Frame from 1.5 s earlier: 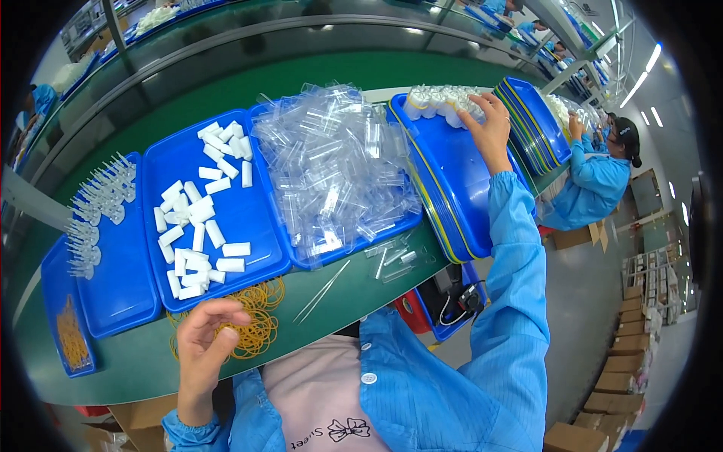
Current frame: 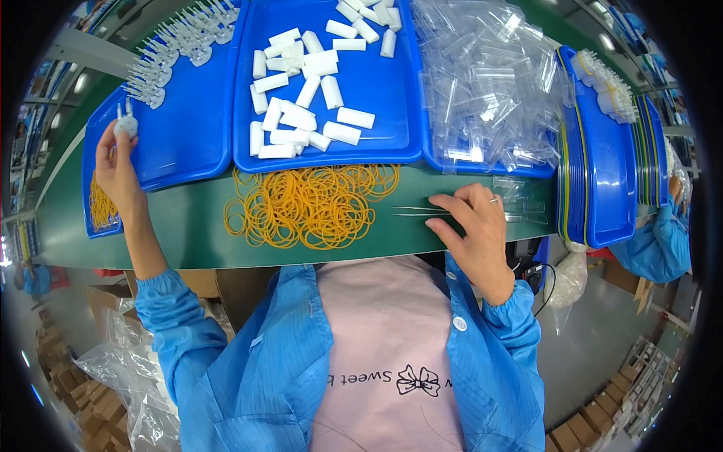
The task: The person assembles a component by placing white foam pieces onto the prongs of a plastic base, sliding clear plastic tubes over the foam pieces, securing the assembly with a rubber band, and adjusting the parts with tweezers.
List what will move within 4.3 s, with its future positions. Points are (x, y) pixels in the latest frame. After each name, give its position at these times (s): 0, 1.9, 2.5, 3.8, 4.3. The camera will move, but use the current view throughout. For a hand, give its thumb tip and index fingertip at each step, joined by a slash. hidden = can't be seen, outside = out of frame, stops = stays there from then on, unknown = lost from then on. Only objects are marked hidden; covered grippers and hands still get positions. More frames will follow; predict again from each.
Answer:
pronged plastic base: (125, 124) (330, 238) (333, 242) (293, 208) (316, 212)
white foam piece: (331, 92) (372, 198) (357, 221) (315, 181) (337, 191)
white foam piece: (356, 118) (356, 118) (356, 118) (368, 113) (348, 145)
left hand: (124, 131)/(119, 121) (330, 246)/(325, 219) (329, 245)/(327, 228) (282, 208)/(287, 190) (310, 221)/(323, 202)
right hand: (441, 217)/(442, 202) (402, 181)/(397, 173) (374, 192)/(372, 189) (389, 84)/(375, 102) (354, 107)/(347, 130)

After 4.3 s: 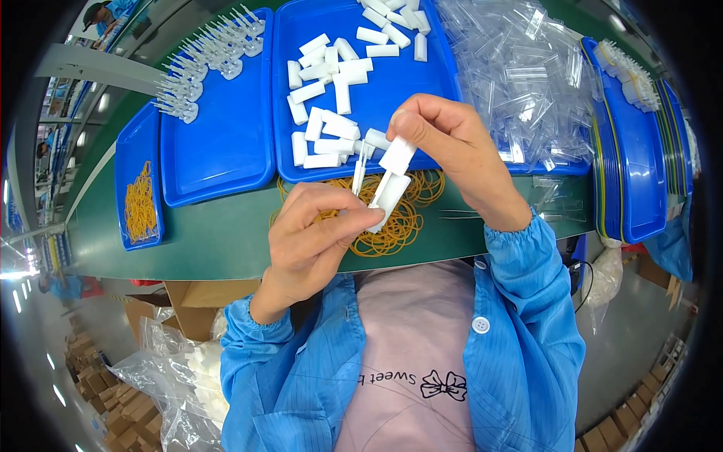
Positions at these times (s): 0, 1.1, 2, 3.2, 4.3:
pronged plastic base: (368, 220) (368, 201) (322, 187) (330, 206) (333, 202)
white foam piece: (389, 199) (396, 185) (348, 166) (355, 186) hidden
white foam piece: (399, 154) (383, 170) (336, 160) hidden hidden
white foam piece: (378, 139) (378, 139) (378, 109) (340, 174) (352, 176)
white foam piece: (339, 130) (339, 130) (339, 130) (339, 130) (365, 118)
left hand: (361, 229)/(375, 210) (361, 203)/(353, 168) (312, 185)/(310, 163) (324, 207)/(314, 182) (324, 202)/(331, 186)
right hand: (401, 116)/(395, 139) (388, 137)/(380, 138) (391, 114)/(388, 105) (355, 156)/(348, 155) (367, 88)/(373, 115)

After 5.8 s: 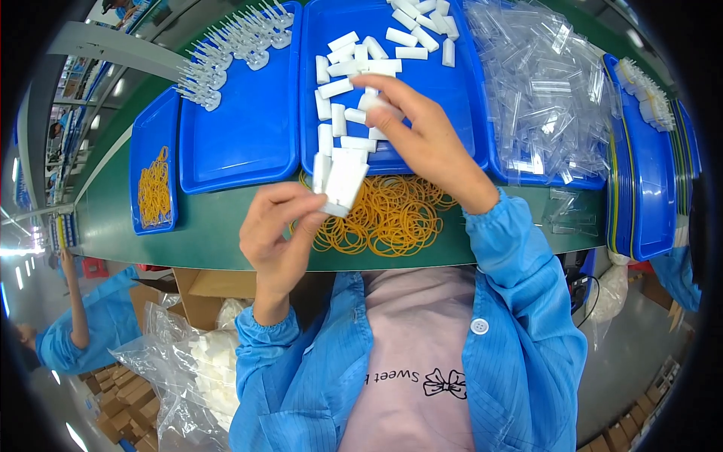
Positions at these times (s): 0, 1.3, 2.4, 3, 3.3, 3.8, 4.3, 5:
pronged plastic base: (332, 208) (386, 230) (411, 266) (424, 272) (407, 234) (366, 218) (370, 225) (401, 235)
white foam piece: (373, 103) (391, 190) (416, 232) hidden hidden hidden hidden hidden
clear plastic tube: hidden hidden hidden hidden hidden (472, 193) (461, 188) (498, 230)
left hand: (320, 206)/(314, 193) (369, 243)/(388, 231) (408, 276)/(371, 192) (432, 283)/(431, 195) (375, 204)/(398, 171) (324, 177)/(368, 155) (333, 191)/(384, 167) (435, 255)/(432, 184)
right hand: (372, 113)/(360, 92) (388, 165)/(390, 162) (466, 242)/(481, 126) (438, 280)/(426, 218) (483, 257)/(488, 216) (487, 242)/(493, 218) (465, 203)/(472, 181) (507, 234)/(515, 213)

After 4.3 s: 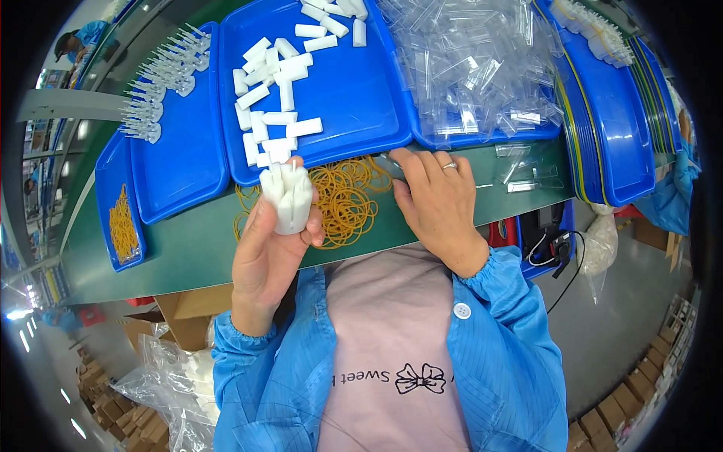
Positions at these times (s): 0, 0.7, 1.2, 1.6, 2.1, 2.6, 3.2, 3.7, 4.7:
pronged plastic base: (290, 224) (318, 228) (324, 238) (323, 232) (320, 221) (337, 219) (344, 217) (311, 201) (369, 214)
clear plastic tube: (390, 166) (410, 203) (412, 210) (396, 212) (399, 201) (398, 218) (393, 223) (353, 203) (414, 213)
clear plastic tube: hidden hidden hidden hidden hidden hidden hidden (511, 161) (500, 173)
left hand: (244, 199)/(298, 163) (353, 242)/(347, 170) (373, 258)/(352, 200) (372, 254)/(353, 201) (370, 240)/(340, 180) (344, 238)/(329, 190) (353, 236)/(339, 191) (303, 212)/(299, 167) (379, 234)/(367, 178)
right hand: (401, 181)/(401, 156) (425, 205)/(432, 181) (416, 216)/(425, 188) (411, 219)/(423, 189) (417, 208)/(410, 179) (422, 223)/(436, 200) (425, 237)/(426, 202) (501, 167)/(523, 152) (501, 170)/(519, 133)

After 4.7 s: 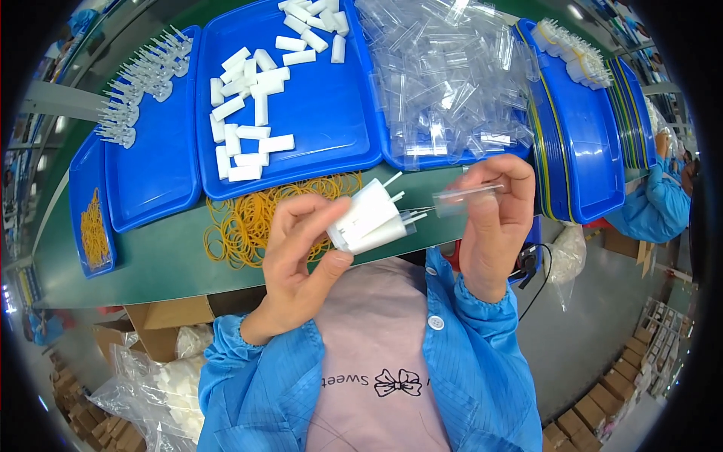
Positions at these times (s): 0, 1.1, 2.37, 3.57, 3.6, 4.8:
pronged plastic base: (338, 235) (351, 242) (347, 212) (303, 210) (304, 209) (368, 249)
clear plastic tube: (467, 198) (430, 203) (418, 206) (347, 213) (348, 212) (410, 244)
clear plastic tube: hidden hidden hidden (493, 208) (493, 209) (457, 205)
left hand: (348, 254)/(338, 200) (361, 261)/(374, 221) (355, 232)/(343, 181) (304, 222)/(292, 174) (304, 221)/(292, 173) (378, 269)/(373, 212)
right hand: (467, 196)/(488, 159) (425, 207)/(454, 169) (434, 201)/(449, 185) (492, 215)/(494, 204) (493, 217)/(494, 207) (460, 208)/(475, 180)

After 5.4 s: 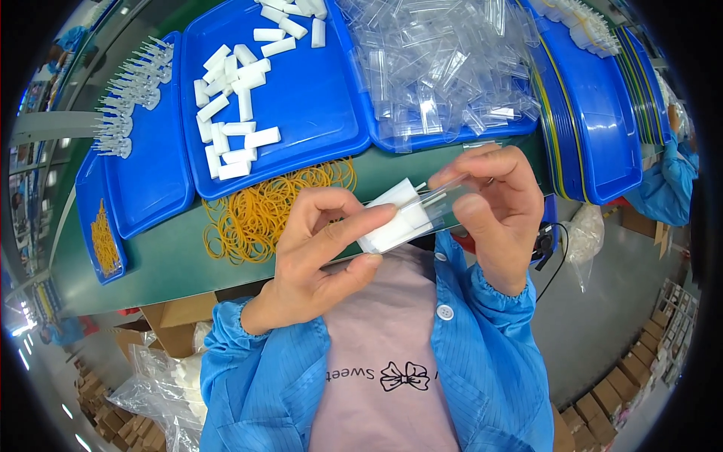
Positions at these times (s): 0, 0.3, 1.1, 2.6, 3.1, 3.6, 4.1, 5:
pronged plastic base: (366, 238) (356, 220) (354, 236) (341, 229) (353, 243) (365, 246) (361, 238) (354, 225)
clear plastic tube: (438, 200) (440, 202) (402, 237) (395, 225) (402, 235) hidden hidden hidden
clear plastic tube: hidden hidden hidden (499, 195) (471, 190) (457, 202) (451, 207) (444, 214)
left hand: (375, 258)/(385, 210) (358, 238)/(348, 190) (368, 267)/(353, 210) (355, 255)/(334, 203) (365, 269)/(343, 227) (375, 267)/(382, 216) (370, 258)/(388, 218) (363, 255)/(382, 232)
right hand: (460, 196)/(469, 168) (464, 199)/(472, 178) (417, 247)/(443, 235) (510, 181)/(516, 151) (501, 190)/(502, 151) (468, 218)/(484, 170) (460, 219)/(476, 175) (477, 213)/(480, 192)

